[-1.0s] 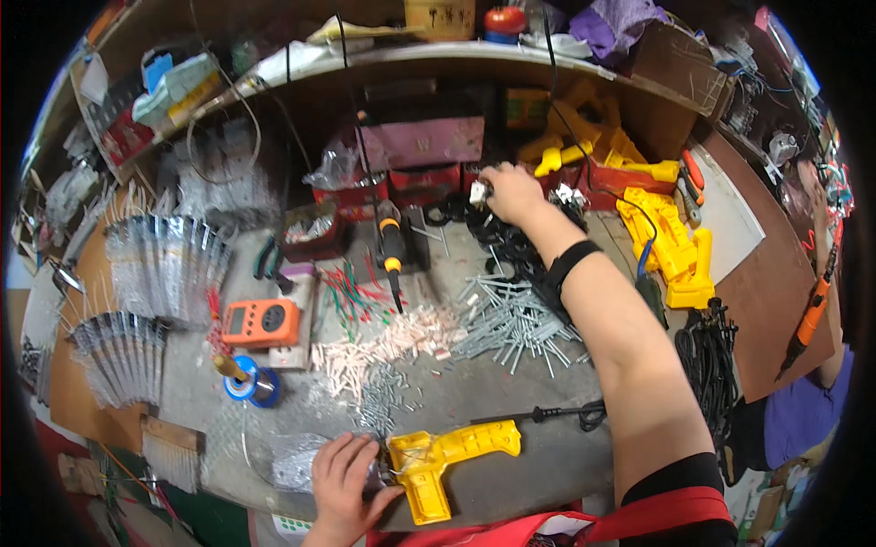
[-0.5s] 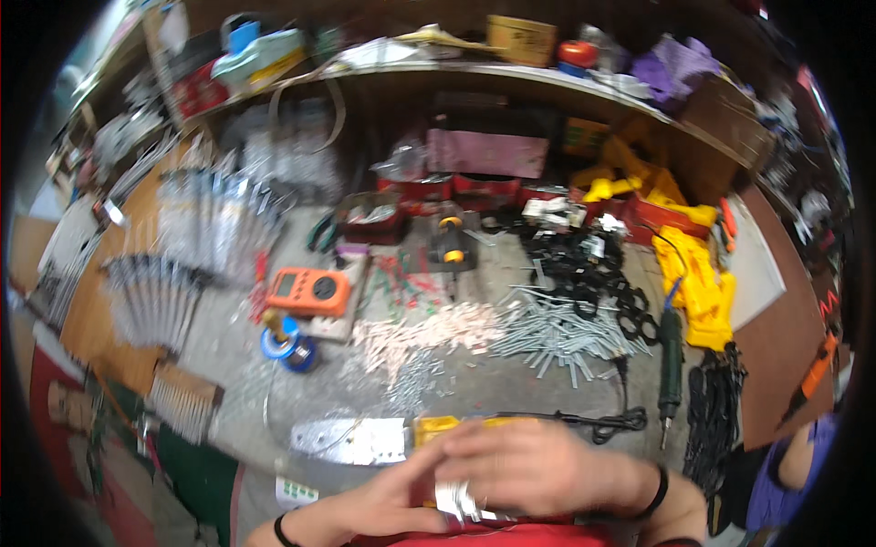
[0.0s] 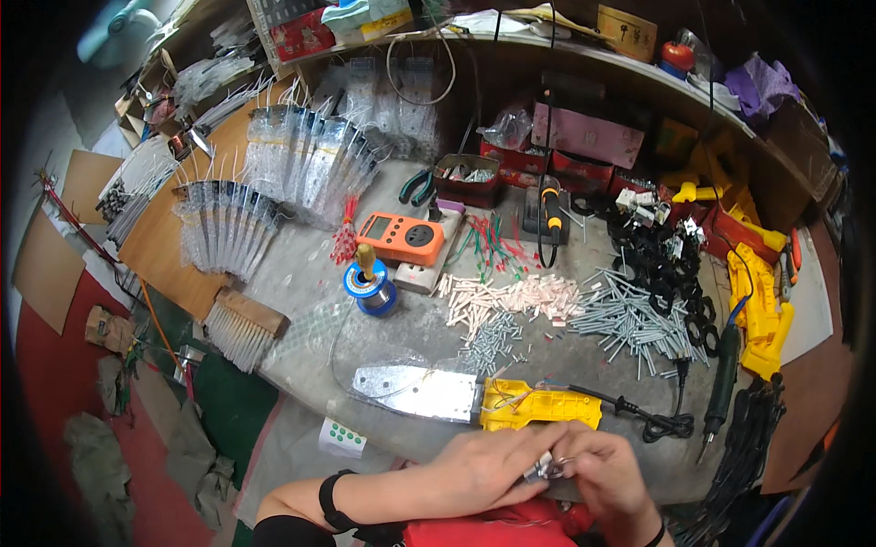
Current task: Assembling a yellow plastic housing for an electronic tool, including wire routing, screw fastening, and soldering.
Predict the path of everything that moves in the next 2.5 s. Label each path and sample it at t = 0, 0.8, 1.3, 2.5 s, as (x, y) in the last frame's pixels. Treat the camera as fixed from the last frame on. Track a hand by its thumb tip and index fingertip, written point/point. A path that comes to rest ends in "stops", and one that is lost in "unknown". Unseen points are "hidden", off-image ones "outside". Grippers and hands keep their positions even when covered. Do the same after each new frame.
small white switch with thin wire lead: (543, 468) hidden hidden (537, 484)
left hand: (540, 488)/(565, 423) (477, 434)/(480, 398) (471, 436)/(487, 376) (449, 422)/(469, 385)
right hand: (571, 464)/(565, 471) (570, 448)/(560, 431) (597, 483)/(582, 453) (528, 451)/(517, 425)

